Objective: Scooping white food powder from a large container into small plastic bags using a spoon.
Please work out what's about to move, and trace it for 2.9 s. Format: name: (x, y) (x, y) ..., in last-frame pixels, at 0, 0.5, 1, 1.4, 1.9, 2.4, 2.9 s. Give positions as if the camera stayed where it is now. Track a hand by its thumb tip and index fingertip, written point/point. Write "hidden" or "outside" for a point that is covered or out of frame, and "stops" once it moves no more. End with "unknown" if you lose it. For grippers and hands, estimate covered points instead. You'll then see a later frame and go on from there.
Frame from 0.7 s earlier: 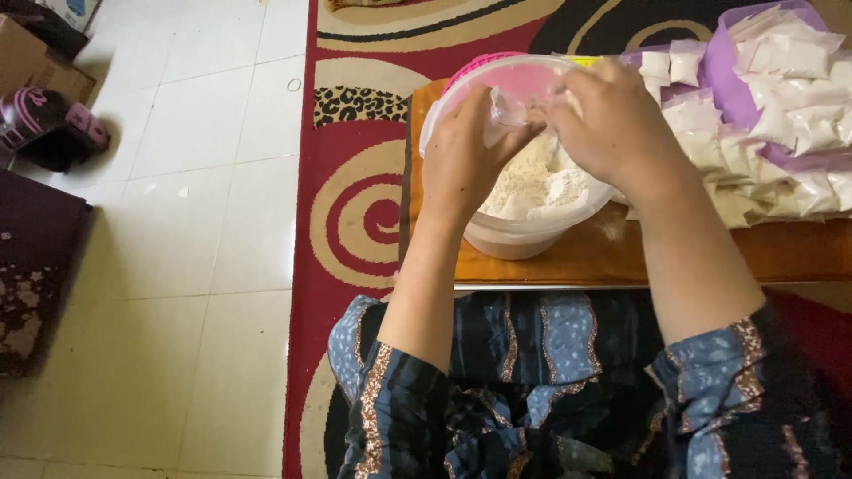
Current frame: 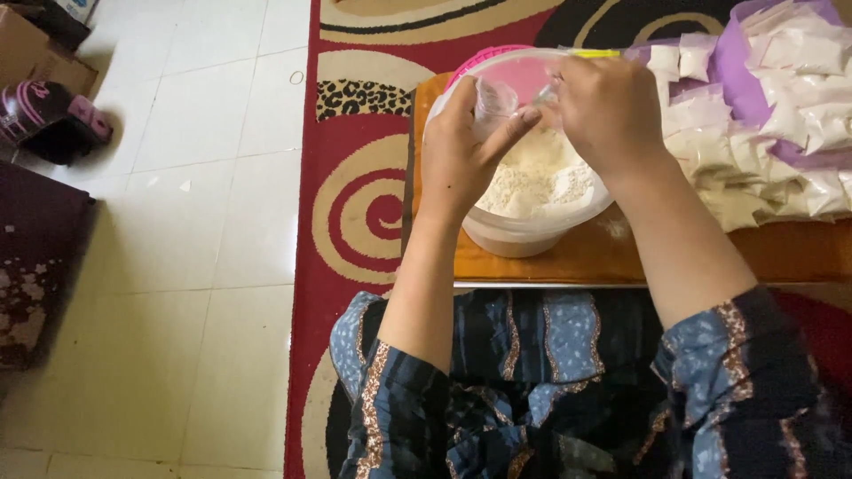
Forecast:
small clear plastic bag: (493, 106) (493, 106) (494, 108) (517, 124) (524, 128) (529, 129) (523, 117)
long metal spoon: (546, 93) (556, 120) (583, 97) (643, 94) (652, 91) (644, 80) (603, 96)
left hand: (538, 112)/(494, 119) (540, 117)/(491, 123) (538, 118)/(495, 117) (557, 147)/(507, 115) (559, 155)/(511, 129) (558, 163)/(512, 141) (558, 134)/(507, 124)
right hand: (562, 84)/(557, 71) (579, 88)/(570, 91) (629, 60)/(624, 52) (724, 49)/(721, 41) (748, 50)/(736, 38) (760, 28)/(757, 11) (682, 83)/(681, 80)

